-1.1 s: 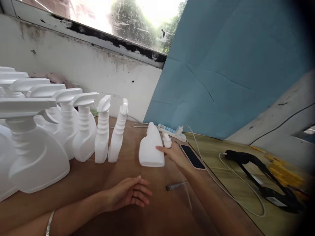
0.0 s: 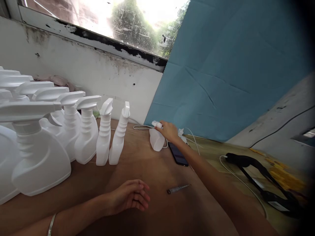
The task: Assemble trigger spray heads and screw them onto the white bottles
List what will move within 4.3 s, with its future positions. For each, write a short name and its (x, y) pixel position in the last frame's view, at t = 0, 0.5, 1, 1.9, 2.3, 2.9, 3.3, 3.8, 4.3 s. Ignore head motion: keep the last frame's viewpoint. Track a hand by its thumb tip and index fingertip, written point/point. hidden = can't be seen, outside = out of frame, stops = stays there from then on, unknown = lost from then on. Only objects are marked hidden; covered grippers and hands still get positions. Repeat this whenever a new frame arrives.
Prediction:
white trigger spray head: (157, 125) (135, 186) (130, 191) (123, 181) (127, 183) (126, 179) stops
translucent dip tube: hidden (170, 183) (160, 186) (145, 207) (136, 214) stops
small clear-handled screwdriver: (177, 189) (177, 189) (177, 189) (177, 189) (177, 189) (171, 187) (137, 194) (148, 206) (149, 200)
left hand: (144, 185)/(149, 189) (139, 190)/(147, 187) (140, 198)/(140, 193) (127, 175)/(129, 178) (130, 176)/(131, 179) (129, 172)/(129, 175) (128, 171)/(130, 174) (127, 169)/(130, 173) (128, 170)/(127, 176)
right hand: (156, 127)/(160, 126) (151, 191)/(139, 178) (145, 196)/(145, 205) (122, 224)/(117, 222) (167, 196)/(156, 187) (166, 187)/(167, 188) (144, 209)/(149, 228) (144, 212)/(148, 222) (144, 200)/(148, 207)

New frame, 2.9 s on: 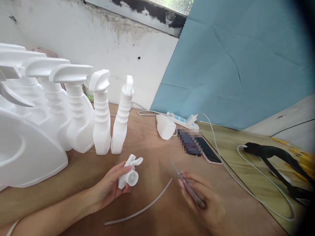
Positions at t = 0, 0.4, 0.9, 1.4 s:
small clear-handled screwdriver: (188, 187) (143, 194) (157, 209) (160, 204)
right hand: (180, 185)/(181, 186) (152, 213)/outside (152, 213)/(157, 228) (151, 199)/(158, 213)

